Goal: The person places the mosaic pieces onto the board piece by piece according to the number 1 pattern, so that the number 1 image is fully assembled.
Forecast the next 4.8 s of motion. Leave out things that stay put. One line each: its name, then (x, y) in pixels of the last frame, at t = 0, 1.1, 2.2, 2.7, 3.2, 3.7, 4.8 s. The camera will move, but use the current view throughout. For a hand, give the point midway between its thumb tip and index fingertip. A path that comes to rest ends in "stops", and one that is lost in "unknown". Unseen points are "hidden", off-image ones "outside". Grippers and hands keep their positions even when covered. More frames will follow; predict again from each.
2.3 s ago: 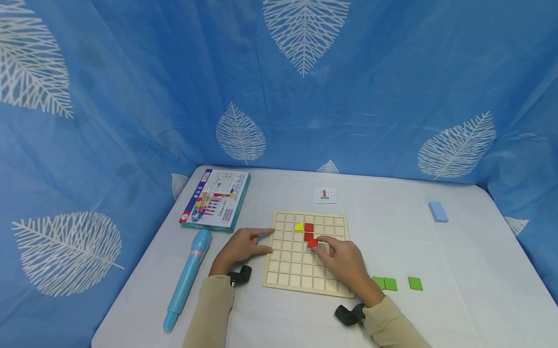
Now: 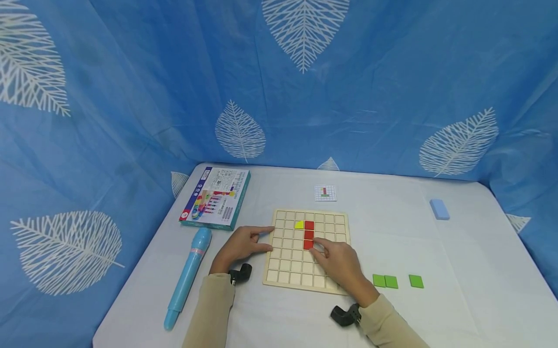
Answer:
right hand: (314, 246) (360, 263) (412, 283) (423, 282) (421, 281) (421, 283) (416, 278)

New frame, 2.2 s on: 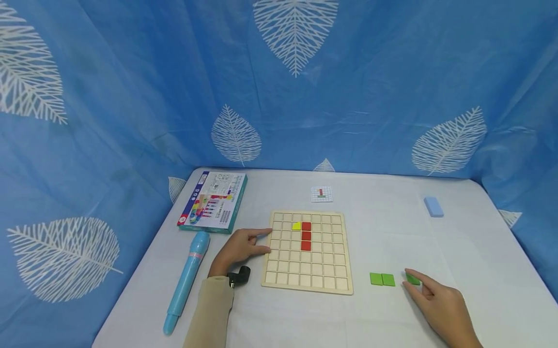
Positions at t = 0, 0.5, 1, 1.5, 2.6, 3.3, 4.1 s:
green square mosaic tile: (413, 279) (413, 279) (413, 278) (412, 277) (408, 273) (388, 263) (353, 256)
right hand: (408, 280) (419, 278) (417, 278) (417, 280) (413, 275) (390, 266) (354, 259)

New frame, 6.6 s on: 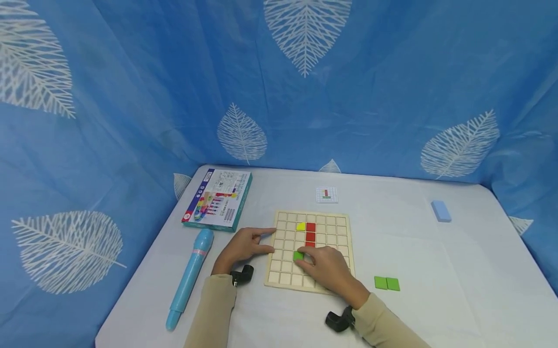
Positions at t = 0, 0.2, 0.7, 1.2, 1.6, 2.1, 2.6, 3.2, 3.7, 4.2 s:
right hand: (298, 259) (298, 259) (299, 260) (306, 259) (317, 262) (343, 268) (392, 269) (400, 281) (397, 285) (397, 285)

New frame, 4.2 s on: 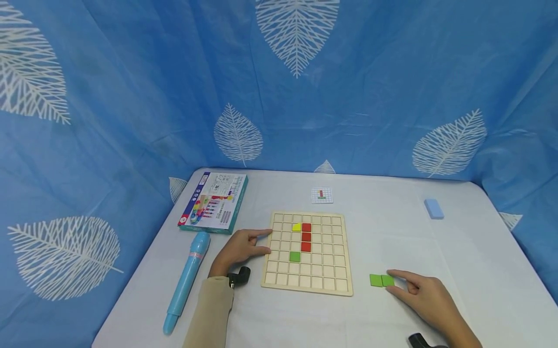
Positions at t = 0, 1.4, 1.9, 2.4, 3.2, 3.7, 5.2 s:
green square mosaic tile: (388, 280) (388, 272) (376, 269) (355, 262) (326, 261) (316, 258) (306, 256)
right hand: (392, 283) (391, 274) (378, 272) (357, 265) (328, 264) (317, 261) (306, 259)

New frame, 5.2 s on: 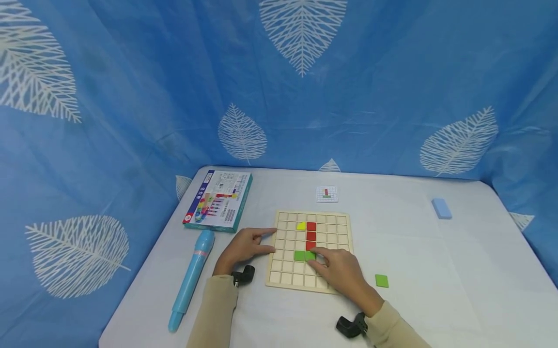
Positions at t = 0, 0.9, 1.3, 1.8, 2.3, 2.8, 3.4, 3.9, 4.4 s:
right hand: (311, 258) (317, 259) (338, 265) (366, 275) (384, 286) (385, 283) (385, 284) (385, 283) (380, 277)

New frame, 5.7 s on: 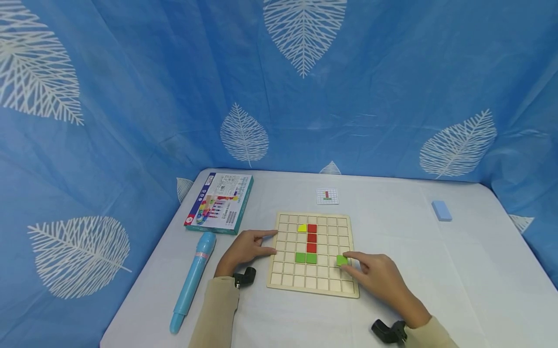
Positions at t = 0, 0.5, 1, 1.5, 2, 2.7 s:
green square mosaic tile: (342, 260) (331, 257) (324, 258) stops
right hand: (344, 263) (333, 261) (326, 260) stops

